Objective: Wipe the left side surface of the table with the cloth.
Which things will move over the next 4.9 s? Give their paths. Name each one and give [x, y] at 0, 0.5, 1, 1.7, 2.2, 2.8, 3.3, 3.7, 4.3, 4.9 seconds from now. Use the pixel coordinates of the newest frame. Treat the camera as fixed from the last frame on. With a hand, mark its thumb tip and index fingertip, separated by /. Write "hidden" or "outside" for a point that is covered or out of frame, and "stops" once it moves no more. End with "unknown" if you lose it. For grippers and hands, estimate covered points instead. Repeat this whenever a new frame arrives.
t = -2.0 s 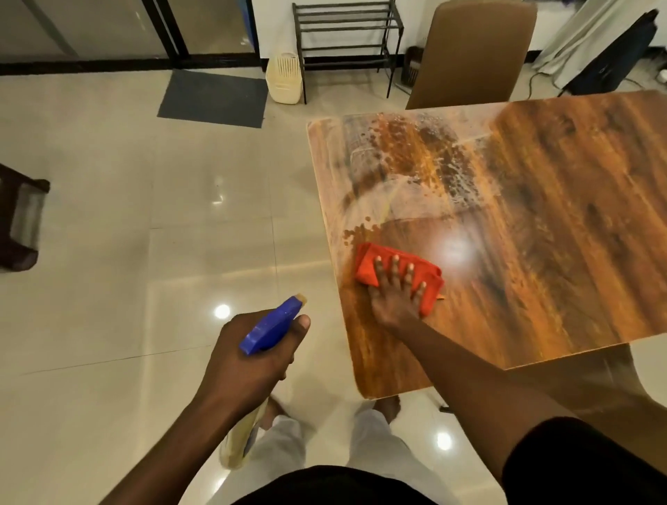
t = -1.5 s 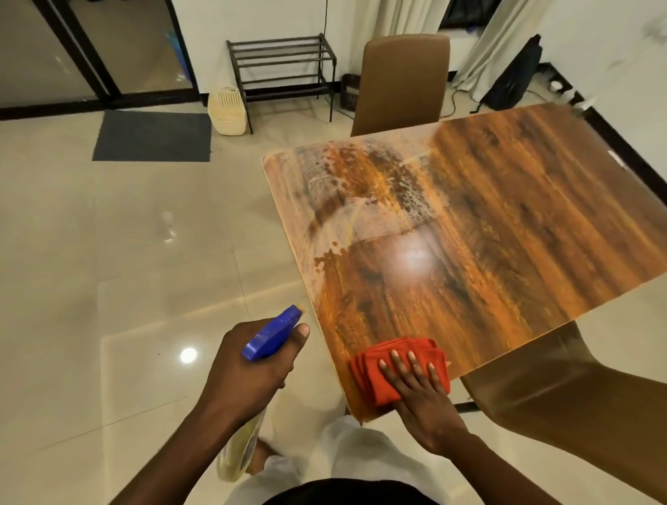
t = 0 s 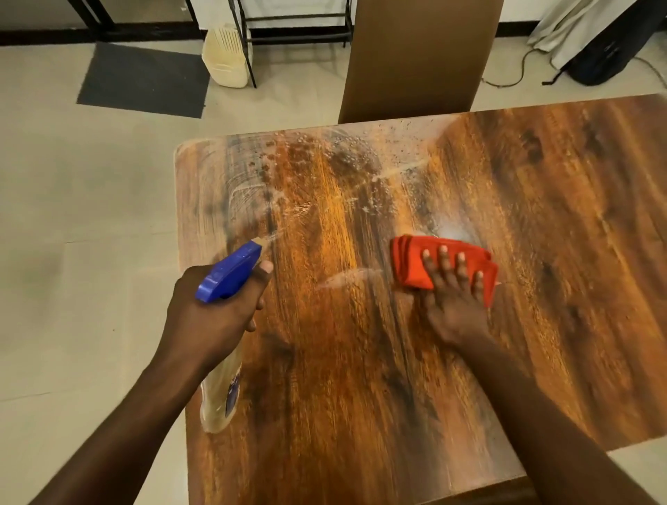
red cloth: [444, 267] [292, 330] [510, 210] [311, 282] [533, 179] [297, 169] [362, 293] [435, 160] [198, 240] [324, 318]
spray bottle with blue trigger head: [225, 331] [229, 332] [254, 295] [262, 260] [285, 273] [255, 278] [216, 292] [157, 319] [71, 361] [47, 387]
left hand: [262, 259]/[260, 293] [264, 262]/[266, 291] [290, 226]/[283, 260] [298, 191]/[296, 222] [322, 215]/[318, 242] [282, 204]/[281, 241] [239, 216]/[247, 234] [173, 241]/[188, 281] [98, 276]/[113, 312] [79, 303]/[103, 336]
right hand: [427, 289]/[434, 253] [264, 381]/[257, 331] [486, 215]/[501, 193] [315, 320]/[298, 283] [502, 175]/[520, 162] [277, 200]/[277, 165] [365, 335]/[346, 294] [406, 168]/[417, 145] [189, 285]/[168, 248] [320, 364]/[305, 320]

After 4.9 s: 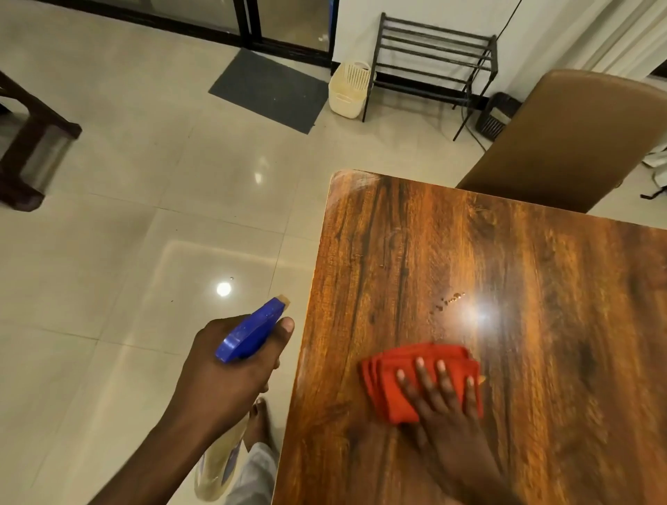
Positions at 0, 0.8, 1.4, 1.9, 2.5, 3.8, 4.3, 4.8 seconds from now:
red cloth: [421, 381] [332, 211] outside [456, 300] [318, 350] outside outside outside
spray bottle with blue trigger head: [233, 392] [182, 386] [167, 461] [186, 480] [179, 468] outside outside hidden
left hand: [281, 320]/[274, 351] [232, 316]/[234, 345] [241, 371]/[237, 401] [256, 400]/[256, 422] [257, 383]/[243, 425] outside outside unknown
right hand: [407, 428]/[400, 376] [309, 240]/[308, 206] outside/[314, 504] [426, 309]/[441, 279] [282, 395]/[284, 347] outside outside outside

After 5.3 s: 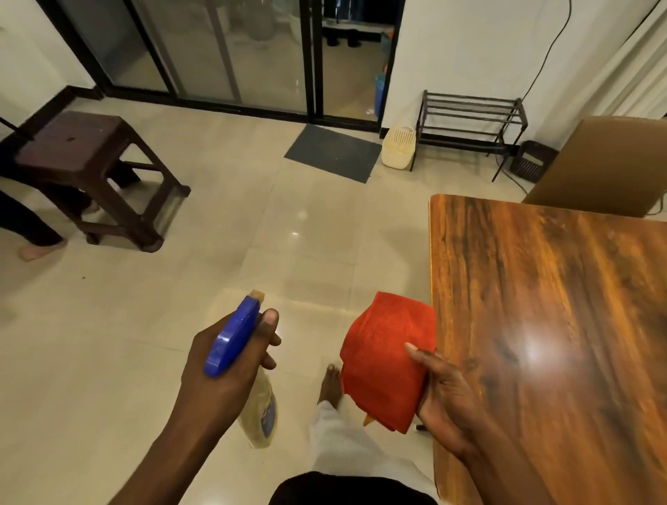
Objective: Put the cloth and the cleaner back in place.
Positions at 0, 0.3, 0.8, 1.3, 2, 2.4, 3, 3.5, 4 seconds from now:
red cloth: [388, 359] [364, 274] [371, 143] [394, 78] [458, 31] [464, 29] [446, 84] [445, 95] [445, 83]
spray bottle with blue trigger head: [248, 371] [267, 238] [297, 93] [327, 23] outside outside [420, 46] [412, 76] [404, 106]
left hand: [264, 312]/[273, 333] [282, 191]/[288, 221] [304, 53]/[309, 88] outside/[341, 26] outside outside [428, 40]/[423, 47] [419, 70]/[414, 77] [410, 102]/[407, 107]
right hand: [403, 348]/[397, 332] [375, 256]/[374, 253] [382, 126]/[378, 131] [403, 58]/[406, 74] [468, 12]/[468, 25] [470, 17]/[471, 24] [448, 76]/[448, 80] [452, 90]/[458, 90] [421, 97]/[420, 95]

